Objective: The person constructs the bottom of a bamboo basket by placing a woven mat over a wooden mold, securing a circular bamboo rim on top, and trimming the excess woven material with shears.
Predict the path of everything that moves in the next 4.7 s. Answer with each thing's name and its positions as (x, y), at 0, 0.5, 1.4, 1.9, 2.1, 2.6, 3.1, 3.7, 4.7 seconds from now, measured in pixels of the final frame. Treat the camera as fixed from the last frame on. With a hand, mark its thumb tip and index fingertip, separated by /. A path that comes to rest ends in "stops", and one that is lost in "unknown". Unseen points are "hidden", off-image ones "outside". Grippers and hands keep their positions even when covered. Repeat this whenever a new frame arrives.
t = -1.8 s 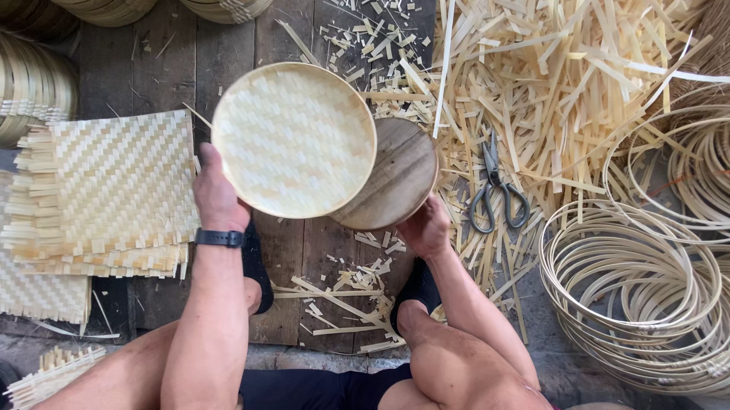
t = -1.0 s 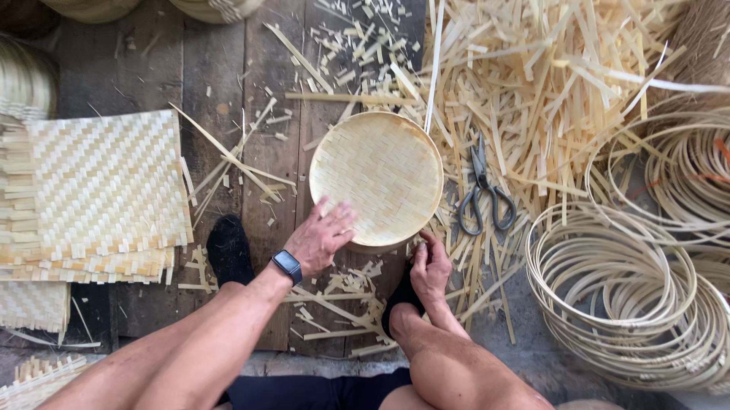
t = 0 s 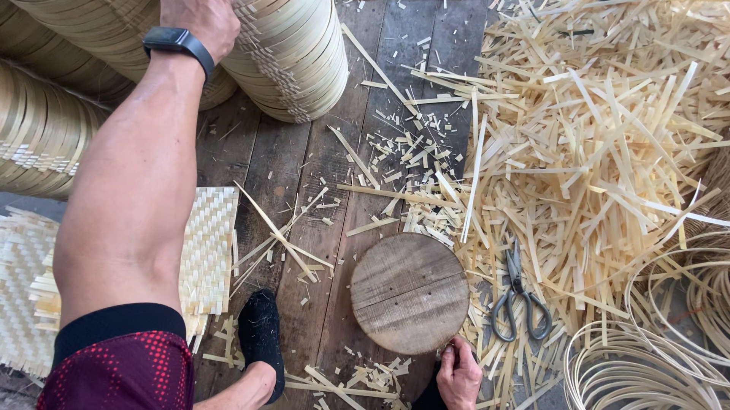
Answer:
woven bamboo mat: (194, 253) (194, 253) (296, 255) (405, 296) (406, 289) (408, 286) (420, 294) stops
right hand: (449, 347)/(451, 336) (451, 342)/(455, 333) (468, 326)/(447, 330) (457, 320)/(457, 313) (457, 318)/(458, 311) (585, 387)/(612, 385) (681, 390)/(712, 372) outside (468, 399)/(477, 389)

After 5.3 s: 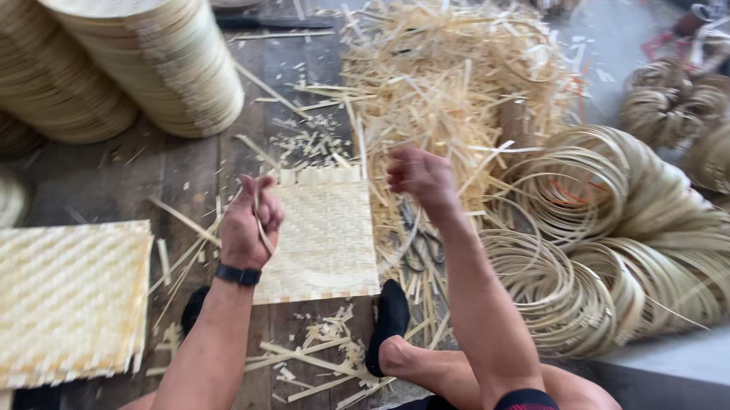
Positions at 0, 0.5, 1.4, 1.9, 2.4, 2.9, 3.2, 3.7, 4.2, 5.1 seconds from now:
woven bamboo mat: (314, 236) (314, 236) (314, 236) (314, 236) (314, 236) (314, 236) (314, 236) (314, 236) (314, 236) (301, 218)
thin bamboo hoop: (340, 219) (333, 213) (330, 242) (329, 244) (321, 225) (310, 218) (313, 238) (311, 234) (314, 236) (307, 230)
left hand: (255, 179)/(281, 189) (255, 180)/(265, 200) (276, 194)/(279, 215) (267, 202)/(274, 219) (246, 194)/(261, 211) (237, 219)/(247, 221) (262, 241)/(259, 236) (261, 239)/(255, 235) (263, 241)/(259, 239) (266, 216)/(259, 208)
right hand: (389, 163)/(383, 163) (414, 175)/(391, 188) (381, 183)/(374, 199) (382, 192)/(390, 219) (395, 198)/(387, 217) (374, 214)/(374, 212) (364, 233)/(369, 229) (361, 229)/(367, 225) (362, 230)/(368, 228) (320, 247)/(332, 221)

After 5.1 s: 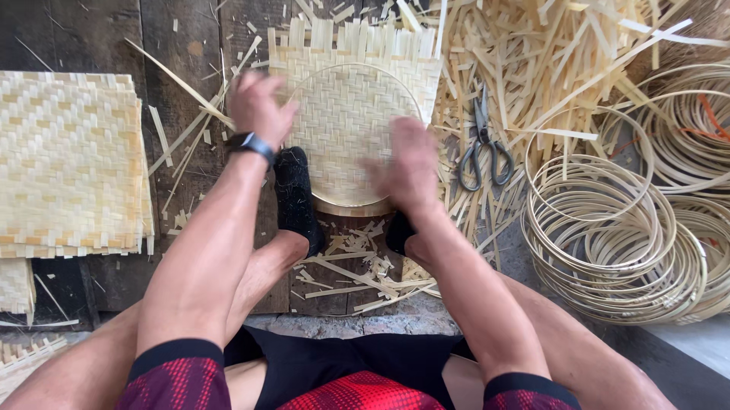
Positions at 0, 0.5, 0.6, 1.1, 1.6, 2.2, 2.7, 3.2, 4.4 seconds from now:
round wooden mold: hidden hidden hidden hidden hidden hidden (391, 144) (361, 166) (376, 154)
woven bamboo mat: (351, 123) (360, 134) (360, 131) (359, 149) (353, 155) (349, 150) (385, 163) (343, 128) (363, 111)
thin bamboo hoop: (354, 136) (357, 138) (358, 134) (361, 141) (357, 146) (356, 147) (393, 163) (358, 169) (374, 155)
dark metal shears: (482, 140) (482, 140) (482, 140) (482, 140) (482, 140) (482, 140) (482, 140) (477, 157) (439, 152)
left hand: (300, 105)/(291, 92) (360, 67)/(357, 68) (358, 67)/(356, 69) (368, 66)/(362, 74) (364, 68)/(352, 82) (348, 97)/(330, 100) (378, 194)/(369, 191) (372, 188)/(324, 148) (410, 164)/(364, 116)
right hand: (369, 163)/(390, 130) (320, 206)/(322, 165) (318, 202)/(321, 164) (384, 77)/(386, 71) (408, 84)/(405, 109) (433, 85)/(422, 100) (520, 182)/(523, 196) (469, 188)/(488, 175) (446, 169)/(462, 163)

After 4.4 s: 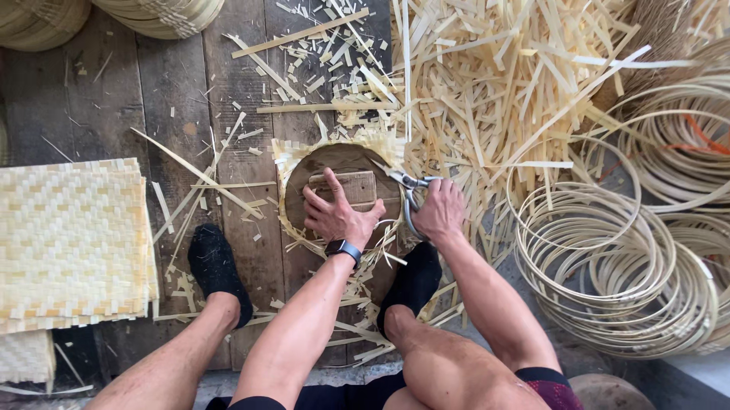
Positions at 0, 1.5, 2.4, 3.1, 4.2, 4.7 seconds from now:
round wooden mold: (342, 198) (347, 213) (339, 214) (338, 217) stops
woven bamboo mat: (339, 154) (347, 158) (329, 168) hidden hidden hidden
thin bamboo hoop: (341, 199) (346, 214) (338, 216) stops
dark metal shears: (413, 186) (418, 179) (412, 181) (401, 178) stops
left hand: (379, 204)/(325, 165) (349, 254)/(369, 191) (359, 245)/(349, 180) (376, 231)/(341, 181) (352, 261)/(368, 204) (378, 235)/(334, 181)
right hand: (422, 201)/(439, 194) (430, 185)/(443, 176) (423, 190)/(445, 176) (422, 186)/(433, 173) (413, 196)/(426, 172) (418, 185)/(428, 173)

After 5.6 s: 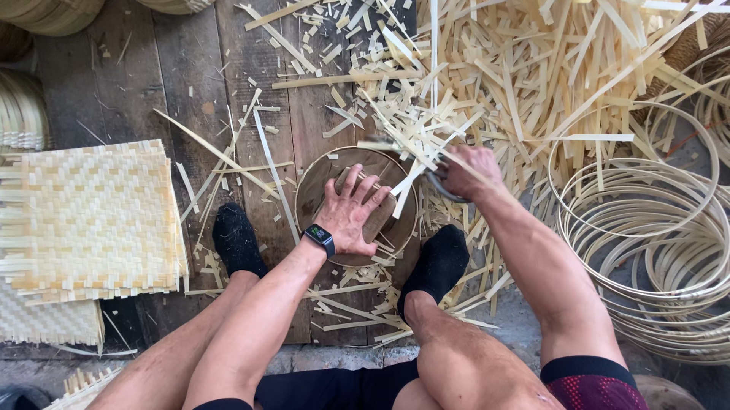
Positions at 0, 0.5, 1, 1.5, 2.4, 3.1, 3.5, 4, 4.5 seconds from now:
round wooden mold: (356, 206) (363, 203) (365, 207) (368, 210) (360, 174) (399, 187) (382, 177) (401, 178) (384, 179)
woven bamboo mat: hidden hidden hidden hidden hidden (351, 149) (264, 140) (339, 169) (358, 167)
thin bamboo hoop: (356, 206) (362, 201) (365, 207) (368, 209) (355, 174) (351, 150) (263, 141) (338, 169) (357, 167)
dark metal shears: (424, 159) (499, 127) stops
left hand: (372, 250)/(387, 187) (364, 141)/(358, 138) (349, 145)/(342, 145) (317, 191)/(312, 190) (320, 199)/(318, 189) (300, 172)/(301, 141) (163, 112)/(191, 132) (281, 117)/(286, 120) (423, 203)/(415, 176)
right hand: (447, 173)/(457, 163) (440, 179)/(450, 169) (422, 197)/(430, 195) (425, 204)/(424, 205) (381, 230)/(419, 132) (431, 215)/(422, 169) (435, 191)/(401, 181) (422, 213)/(414, 201) (436, 216)/(433, 207)

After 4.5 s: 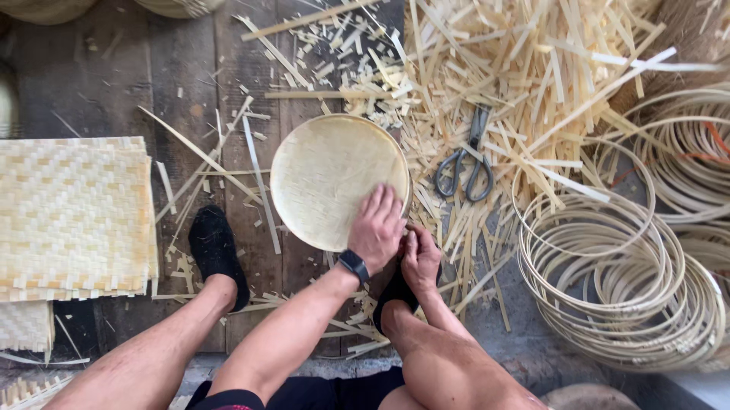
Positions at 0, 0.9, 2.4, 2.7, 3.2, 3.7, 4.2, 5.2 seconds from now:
round wooden mold: (363, 196) (336, 196) (336, 196) (336, 196) (336, 196) hidden hidden hidden
woven bamboo mat: (71, 218) (71, 218) (35, 240) (22, 248) (27, 175) (312, 214) (15, 195) (81, 224)
woven bamboo mat: hidden hidden hidden hidden hidden (294, 190) (319, 194) (315, 186)
right hand: (410, 233)/(407, 225) (401, 237)/(401, 230) (372, 251)/(367, 256) (379, 253)/(371, 253) (386, 247)/(376, 248) (418, 228)/(393, 230) (390, 241)/(393, 240) (385, 200)/(390, 197)

